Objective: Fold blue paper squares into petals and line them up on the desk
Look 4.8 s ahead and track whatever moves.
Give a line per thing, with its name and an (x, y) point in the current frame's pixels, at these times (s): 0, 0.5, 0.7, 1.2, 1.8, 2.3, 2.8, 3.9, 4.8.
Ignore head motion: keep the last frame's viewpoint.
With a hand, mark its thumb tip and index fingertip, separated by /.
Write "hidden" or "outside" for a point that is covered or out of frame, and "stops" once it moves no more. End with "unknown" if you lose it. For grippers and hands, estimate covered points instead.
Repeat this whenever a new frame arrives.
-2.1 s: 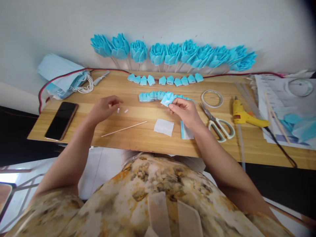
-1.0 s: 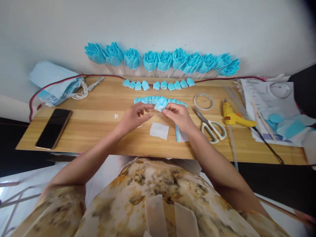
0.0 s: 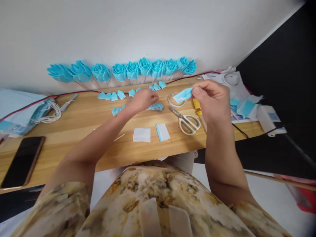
folded blue paper petal: (183, 95) (182, 108) (173, 109) (155, 111) (154, 112) (154, 112) (154, 111) (157, 110) (154, 112)
left hand: (155, 98)/(155, 101) (154, 106)/(155, 106) (149, 106)/(150, 106) (151, 105)/(150, 104) (151, 106)/(153, 104) (152, 104)/(154, 104) (153, 106)/(155, 105) (151, 105)/(155, 103) (154, 106)/(156, 103)
right hand: (190, 88)/(188, 92) (187, 103)/(187, 106) (177, 104)/(177, 107) (156, 106)/(157, 108) stops

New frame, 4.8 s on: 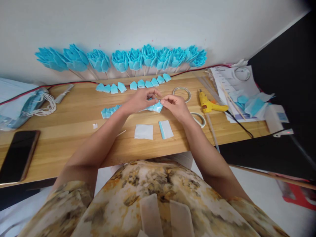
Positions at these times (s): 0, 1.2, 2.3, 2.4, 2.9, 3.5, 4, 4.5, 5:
left hand: (158, 102)/(160, 98) (148, 113)/(154, 110) (149, 114)/(153, 113) (149, 114)/(154, 112) (149, 110)/(155, 108) (151, 103)/(157, 103) (151, 102)/(158, 104) (151, 103)/(158, 104) (146, 89)/(152, 91)
right hand: (160, 100)/(161, 104) (160, 103)/(157, 95) (162, 102)/(157, 105) (165, 102)/(158, 104) (170, 104)/(160, 101) (168, 104)/(158, 103) (182, 96)/(172, 92) (170, 114)/(161, 109) (168, 114)/(160, 112)

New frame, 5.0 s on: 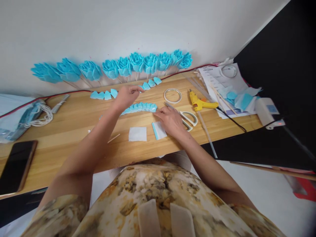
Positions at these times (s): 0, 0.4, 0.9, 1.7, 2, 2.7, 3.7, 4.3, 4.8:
blue and white paper square: (159, 130) (159, 130) (159, 130) (159, 130) (159, 130) (153, 127) (132, 107) (132, 111) (136, 105)
strip of overlapping blue petals: (132, 109) (132, 109) (128, 108) (114, 104) stops
left hand: (136, 93)/(143, 94) (98, 109)/(102, 106) (110, 119)/(107, 107) (87, 130)/(91, 129) (88, 134)/(91, 135) (126, 122)/(130, 127) (133, 107)/(135, 109) (133, 108)/(131, 108) (136, 108)/(138, 102)
right hand: (160, 115)/(153, 114) (163, 115)/(159, 112) (150, 111)/(149, 100) (165, 123)/(161, 119) (164, 121)/(159, 118) (158, 122)/(159, 123) (138, 107)/(140, 107) (142, 106)/(141, 112) (141, 105)/(141, 94)

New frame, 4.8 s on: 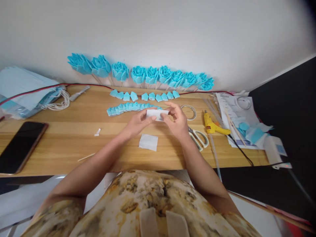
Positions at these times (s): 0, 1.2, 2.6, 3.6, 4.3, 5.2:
blue and white paper square: (157, 115) (154, 110) (150, 111) (155, 110) (156, 114) (156, 123)
left hand: (158, 117)/(157, 112) (156, 115)/(154, 109) (152, 115)/(150, 101) (157, 117)/(153, 116) (154, 116)/(151, 118) (156, 119)/(153, 125)
right hand: (161, 115)/(163, 104) (160, 115)/(162, 105) (156, 118)/(155, 119) (158, 115)/(159, 107) (155, 118)/(154, 110) (157, 118)/(157, 117)

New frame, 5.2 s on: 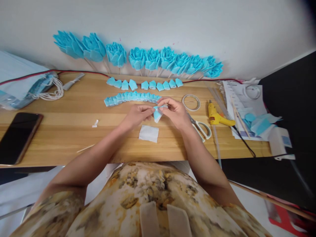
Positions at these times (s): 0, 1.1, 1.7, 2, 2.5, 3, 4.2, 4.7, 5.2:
blue and white paper square: (157, 113) (155, 109) (159, 105) (158, 107) (153, 102) (155, 100) (159, 105) (159, 105) (154, 104)
left hand: (156, 109)/(154, 116) (153, 104)/(151, 112) (158, 107)/(154, 112) (157, 107)/(153, 113) (152, 101)/(148, 109) (155, 103)/(152, 110) (154, 104)/(150, 114) (154, 106)/(152, 110) (155, 104)/(151, 110)
right hand: (158, 109)/(158, 107) (158, 105)/(157, 110) (159, 106)/(164, 111) (159, 105)/(161, 109) (158, 113)/(154, 105) (157, 106)/(158, 108) (157, 105)/(160, 110) (158, 104)/(160, 109) (162, 103)/(158, 101)

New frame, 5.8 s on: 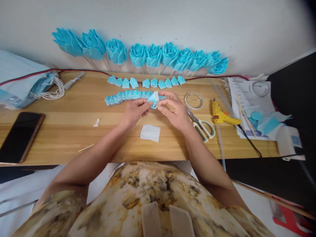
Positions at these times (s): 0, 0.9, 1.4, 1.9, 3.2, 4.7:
blue and white paper square: (154, 100) (156, 101) (157, 102) (156, 104) (156, 111) (155, 109)
left hand: (156, 102)/(150, 109) (156, 105)/(151, 111) (156, 105)/(151, 111) (157, 107)/(152, 111) (158, 112)/(151, 116) (157, 109)/(152, 114)
right hand: (158, 107)/(156, 108) (157, 106)/(159, 106) (157, 107)/(158, 107) (157, 108)/(158, 109) (159, 109)/(153, 100) (161, 107)/(151, 98)

